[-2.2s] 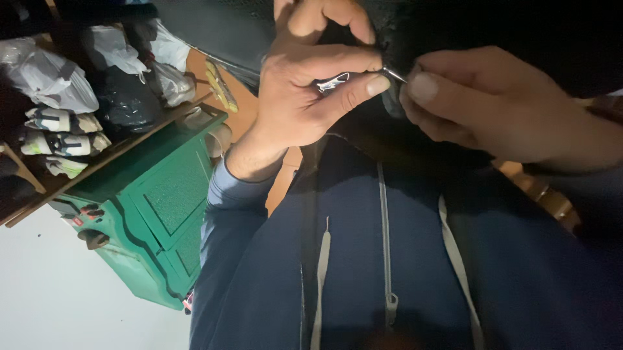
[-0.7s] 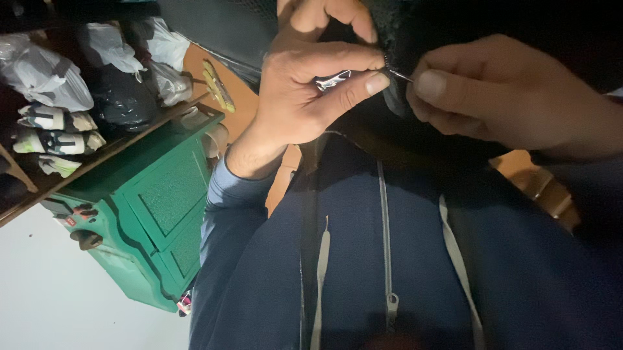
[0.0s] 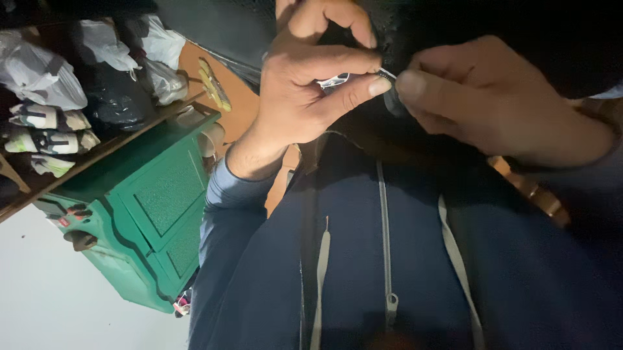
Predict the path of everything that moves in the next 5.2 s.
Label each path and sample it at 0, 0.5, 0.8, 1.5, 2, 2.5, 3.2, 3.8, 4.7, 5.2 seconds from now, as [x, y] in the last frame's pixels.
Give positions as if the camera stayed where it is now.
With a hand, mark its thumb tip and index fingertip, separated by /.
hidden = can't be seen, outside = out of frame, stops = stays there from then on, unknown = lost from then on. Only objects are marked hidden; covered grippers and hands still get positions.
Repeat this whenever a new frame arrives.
black backpack: [394, 41] [398, 46] [395, 43] [397, 37] [383, 41] [393, 30] [373, 45] [388, 50] [389, 47] [397, 55]
blue-handled thread snips: [393, 77] [492, 84] [450, 61] [464, 85] [443, 59] [440, 67] [445, 55] [459, 47] [453, 36] [480, 32]
left hand: [387, 84]/[386, 74] [381, 92]/[381, 76] [379, 89]/[378, 79] [380, 73]/[388, 53] [341, 75]/[350, 44] [388, 78]/[384, 54] [298, 82]/[294, 70] [367, 76]/[374, 50] [372, 66]/[366, 64] [374, 79]/[374, 60]
right hand: [399, 86]/[425, 131] [436, 101]/[448, 93] [407, 68]/[434, 46] [412, 81]/[438, 61] [403, 74]/[413, 72] [394, 78]/[406, 69] [410, 71]/[415, 61] [414, 62]/[401, 35] [402, 31]/[404, 45] [433, 46]/[422, 39]

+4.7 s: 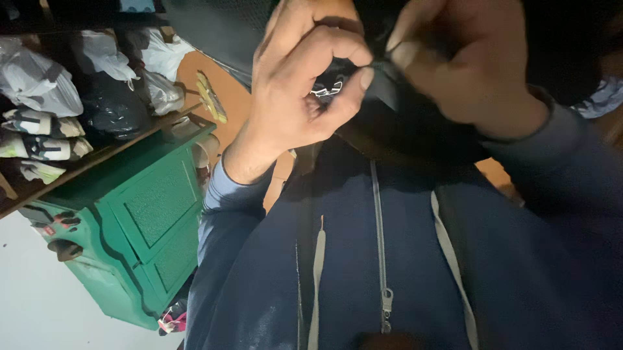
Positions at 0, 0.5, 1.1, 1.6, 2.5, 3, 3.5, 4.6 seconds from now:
black backpack: [382, 53] [389, 57] [381, 52] [396, 58] [373, 34] [380, 34] [389, 35] [367, 55]
blue-handled thread snips: [438, 47] [461, 43] [416, 67] [414, 66] [411, 63] [458, 55] [438, 73] [409, 95]
left hand: [367, 67]/[362, 66] [369, 77]/[369, 62] [369, 67]/[367, 59] [373, 85]/[374, 54] [366, 115]/[331, 99] [389, 114]/[366, 99] [386, 72]/[375, 47] [370, 92]/[359, 84]
right hand: [393, 42]/[395, 54] [421, 55]/[410, 49] [388, 81]/[388, 65] unknown

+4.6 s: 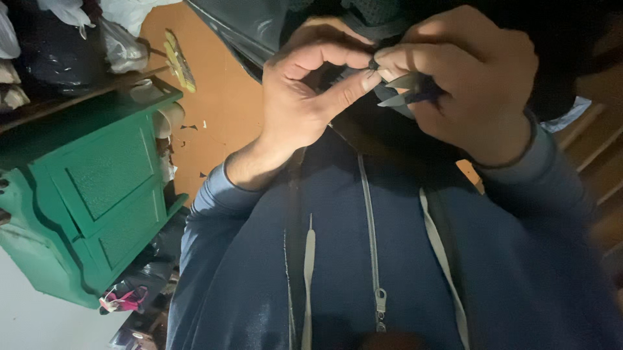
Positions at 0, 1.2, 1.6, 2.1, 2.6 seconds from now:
black backpack: [380, 39] [398, 53] [410, 54] [415, 58] [422, 44]
blue-handled thread snips: [414, 90] [479, 60] [466, 74] [455, 67] [428, 71]
left hand: [379, 80]/[368, 70] [378, 79]/[366, 70] [385, 56]/[382, 56] [394, 45]/[376, 42] [393, 50]/[397, 37]
right hand: [416, 71]/[389, 61] [439, 64]/[454, 45] [434, 75]/[451, 56] [444, 95]/[463, 41] [423, 89]/[435, 60]

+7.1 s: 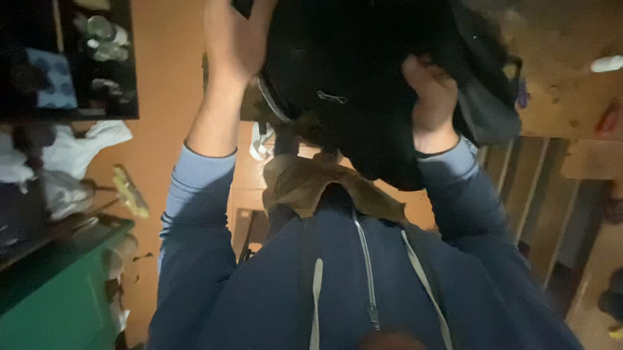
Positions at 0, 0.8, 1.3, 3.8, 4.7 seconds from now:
black backpack: [360, 73] [341, 99] [349, 112] [350, 112] [368, 101]
left hand: outside [342, 46]/[330, 38] unknown
right hand: [409, 71]/[410, 83] [385, 98]/[379, 82] [386, 98]/[383, 77] [403, 128]/[377, 120] [388, 135]/[368, 162]

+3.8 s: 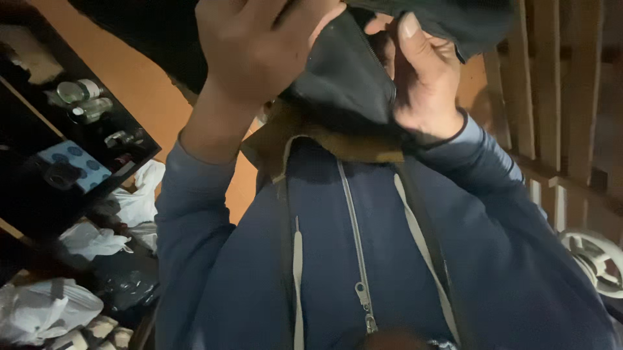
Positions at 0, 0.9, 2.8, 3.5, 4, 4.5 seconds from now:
black backpack: [336, 49] [349, 24] [348, 62] [349, 57] [340, 54] [332, 73]
left hand: outside [370, 41]/[376, 44] [355, 32]/[348, 28] [368, 11]/[330, 47] outside/[310, 40] [351, 14]/[318, 41]
right hand: [411, 26]/[371, 32] [395, 49]/[386, 91] [426, 25]/[407, 22] [395, 73]/[384, 52] [387, 84]/[365, 43] [386, 29]/[360, 33]

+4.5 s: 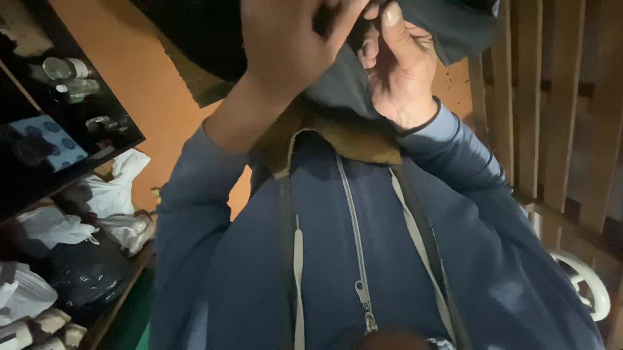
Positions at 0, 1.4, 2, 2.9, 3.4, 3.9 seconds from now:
black backpack: [336, 53] [340, 54] [333, 42] [338, 22] [348, 5] outside
left hand: outside/[326, 17] [355, 5]/[346, 14] [342, 7]/[296, 26] outside outside outside
right hand: [391, 17]/[366, 22] [381, 25]/[363, 52] [388, 25]/[365, 35] [366, 79]/[369, 76] [401, 83]/[429, 104] [453, 34]/[423, 72]

